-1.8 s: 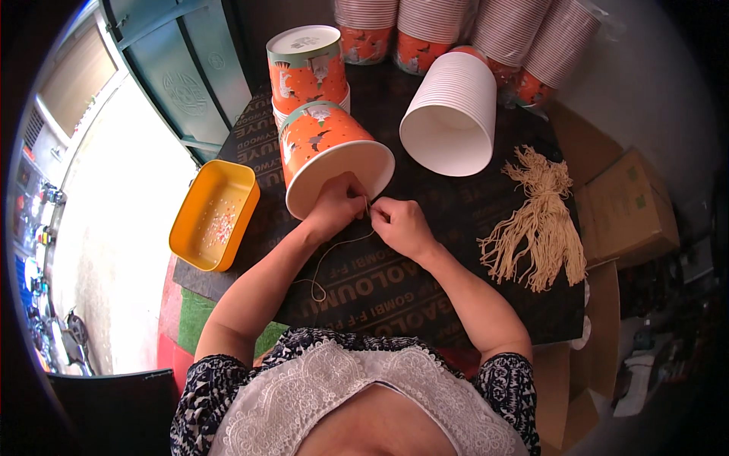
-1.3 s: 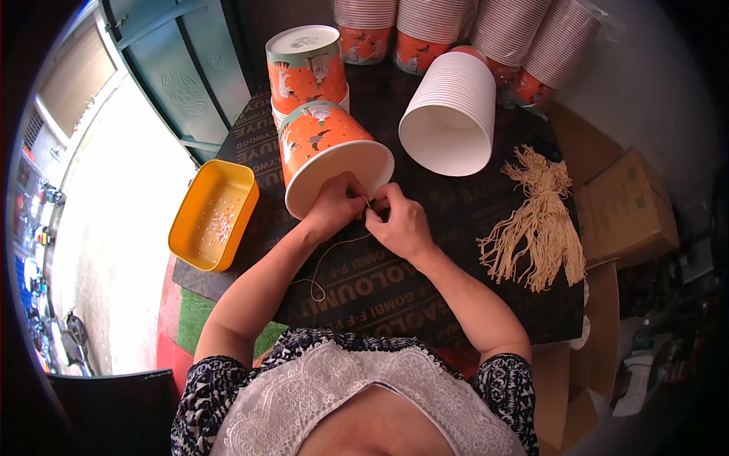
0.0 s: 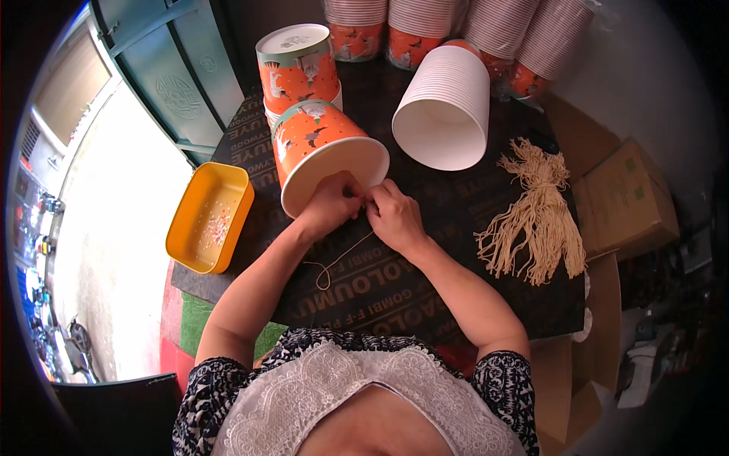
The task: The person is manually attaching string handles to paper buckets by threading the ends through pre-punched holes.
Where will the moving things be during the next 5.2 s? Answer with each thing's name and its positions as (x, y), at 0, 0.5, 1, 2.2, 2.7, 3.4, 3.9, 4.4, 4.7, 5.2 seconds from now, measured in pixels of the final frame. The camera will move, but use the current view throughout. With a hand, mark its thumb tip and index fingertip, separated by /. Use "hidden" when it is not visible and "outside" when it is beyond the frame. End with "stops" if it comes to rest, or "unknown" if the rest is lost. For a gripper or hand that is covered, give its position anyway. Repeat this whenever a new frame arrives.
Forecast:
single beige string: (339, 258) (338, 257) (322, 275) (361, 264) (352, 256) (344, 254) (342, 254) (345, 249) (344, 250) (376, 215)
left hand: (363, 203)/(358, 199) (360, 197)/(363, 190) (357, 198)/(355, 192) (361, 199)/(360, 194) (340, 185)/(342, 182) (359, 189)/(357, 197) stops
right hand: (371, 204)/(372, 197) (371, 203)/(374, 197) (358, 221)/(361, 219) (375, 198)/(377, 194) (377, 207)/(374, 204) (378, 207)/(376, 204) (372, 197)/(377, 190) (369, 197)/(378, 181) (363, 204)/(371, 186) (394, 189)/(394, 182)

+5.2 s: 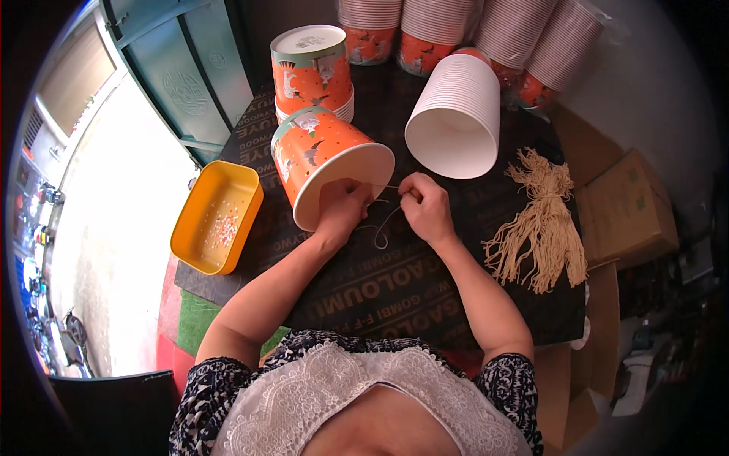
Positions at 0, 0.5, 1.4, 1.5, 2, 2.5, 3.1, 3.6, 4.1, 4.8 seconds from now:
single beige string: (386, 220) (378, 232) (408, 216) (404, 237) (443, 223) stops
left hand: (368, 188)/(369, 202) (370, 196)/(370, 200) (372, 197)/(370, 197) (373, 197)/(370, 198) (371, 197)/(371, 200) (368, 190)/(371, 196) (365, 199)/(366, 196) (364, 207)/(366, 204) stops
right hand: (404, 195)/(404, 188) (386, 198)/(390, 197) (425, 199)/(431, 189) (404, 195)/(409, 184) (382, 202)/(385, 193) (376, 200)/(379, 197) (377, 199)/(379, 197) (377, 199)/(383, 197) (376, 201)/(379, 199) (380, 205)/(379, 199)

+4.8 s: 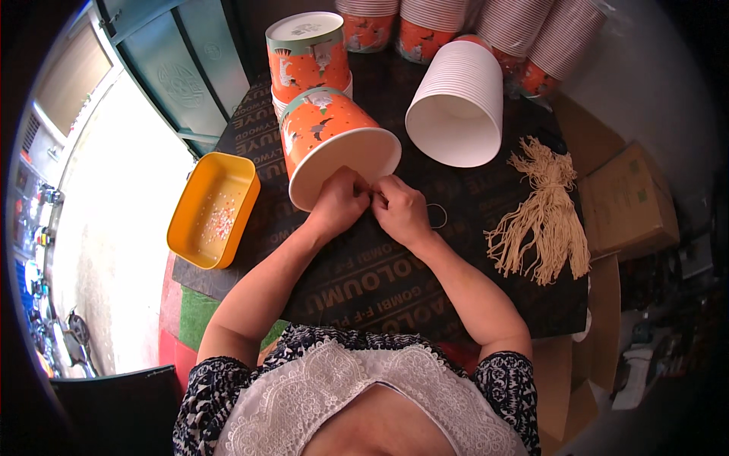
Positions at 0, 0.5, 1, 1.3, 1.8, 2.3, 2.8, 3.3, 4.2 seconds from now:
orange patterned paper bucket: (335, 142) (335, 141) (334, 140) (332, 140) (332, 140) (336, 134) (343, 165) (333, 172) (262, 112)
single beige string: (444, 212) (445, 211) (442, 211) (446, 209) (452, 210) (450, 208) (420, 231) (366, 173) (364, 188)
left hand: (364, 196)/(366, 193) (364, 193)/(362, 192) (364, 197)/(364, 193) (360, 193)/(361, 191) (356, 195)/(354, 193) (354, 190)/(353, 189) (355, 204)/(327, 162) (306, 191)/(299, 202) (270, 171)/(316, 180)
right hand: (379, 194)/(378, 188) (376, 192)/(376, 188) (374, 191)/(374, 188) (377, 188)/(380, 185) (387, 181)/(389, 182) (381, 181)/(388, 183) (400, 154)/(404, 157) (376, 179)/(376, 153) (411, 165)/(403, 170)

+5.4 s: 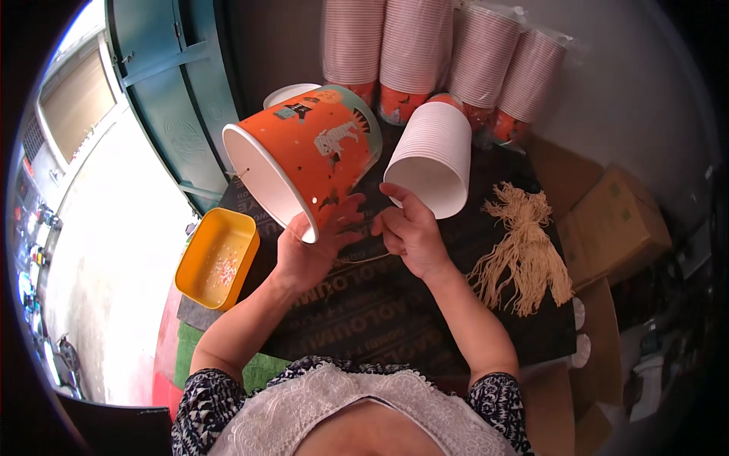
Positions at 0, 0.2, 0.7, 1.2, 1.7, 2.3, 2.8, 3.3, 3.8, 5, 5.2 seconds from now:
orange patterned paper bucket: (303, 155) (313, 168) (317, 187) (337, 203) (320, 225) (320, 225) (321, 229) stops
single beige string: (362, 261) (361, 269) (370, 262) (347, 288) (347, 288) (354, 295) (366, 291) (368, 289) (358, 287) (350, 288) (350, 288)
left hand: (312, 212)/(345, 191) (319, 219)/(352, 204) (320, 227)/(349, 227) (307, 235)/(338, 248) (316, 265)/(321, 262) (348, 260)/(349, 242) (358, 264)/(357, 258) (355, 260)/(349, 252) (342, 264)/(336, 263) (335, 252)/(337, 248) (342, 255)/(349, 245)
right hand: (386, 213)/(381, 190) (381, 219)/(377, 195) (384, 220)/(389, 193) (387, 223)/(401, 182) (372, 232)/(385, 199) (410, 201)/(381, 191) (377, 228)/(367, 219) (383, 250)/(384, 254) (380, 257)/(386, 262) (368, 263)/(375, 268) (366, 261)/(373, 265)

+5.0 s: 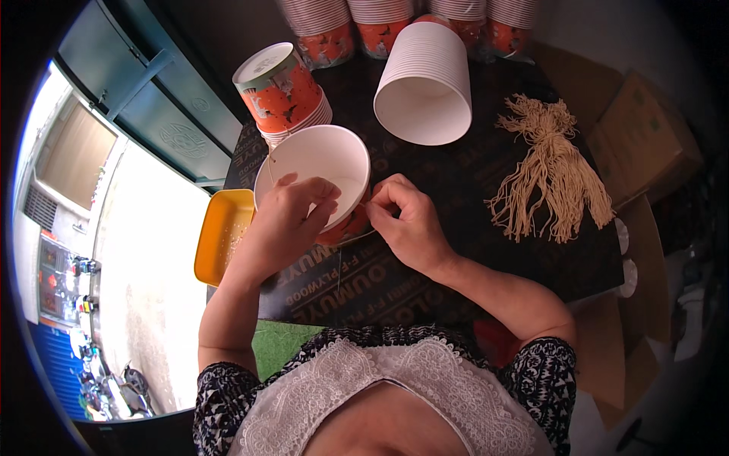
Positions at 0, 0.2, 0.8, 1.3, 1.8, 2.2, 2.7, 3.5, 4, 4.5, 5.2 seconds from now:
orange patterned paper bucket: (316, 182) (316, 180) (312, 179) (307, 198) (316, 177) (328, 157) (330, 156) (335, 150) (338, 156) (323, 156) (323, 158)
single beige string: (355, 238) (356, 238) (352, 238) (367, 277) (368, 244) (365, 229) (342, 168) hidden hidden (316, 176) (309, 193)
left hand: (328, 203)/(331, 198) (337, 204)/(345, 192) (347, 203)/(347, 198) (352, 219)/(344, 215) (359, 199)/(352, 197) (356, 186)/(351, 187) (371, 193)/(367, 193) (383, 182)/(381, 169) (387, 182)/(383, 169) (347, 187)/(349, 176) (356, 195)/(351, 189)
right hand: (370, 207)/(379, 211) (368, 205)/(376, 208) (364, 202)/(368, 207) (357, 202)/(367, 237) (367, 190)/(372, 208) (385, 207)/(386, 207) (386, 196)/(378, 189) (391, 188)/(383, 181) (397, 198)/(385, 185) (388, 195)/(383, 187) (382, 198)/(382, 187)

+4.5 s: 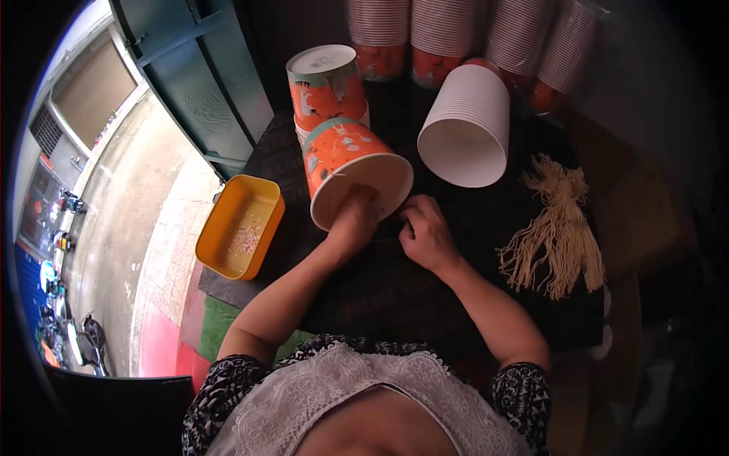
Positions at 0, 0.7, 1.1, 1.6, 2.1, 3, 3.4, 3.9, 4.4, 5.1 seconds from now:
single beige string: (342, 188) (331, 204) (333, 205) (386, 242) (390, 243) (385, 251) (329, 210) (342, 203) stops
left hand: (369, 207)/(373, 197) (376, 216)/(373, 210) (380, 218)/(374, 213) (376, 216)/(376, 213) (385, 219)/(378, 219) (377, 218)/(373, 220) (379, 220)/(375, 220) (388, 218)/(388, 216) (392, 216)/(390, 223) (391, 222)/(392, 220)
right hand: (408, 224)/(405, 216) (401, 226)/(404, 215) (399, 226)/(403, 216) (398, 213)/(402, 210) (398, 213)/(400, 208) (401, 229)/(402, 219) (400, 225)/(400, 221) (404, 223)/(401, 218) (405, 222)/(406, 217) (397, 215)/(398, 220)

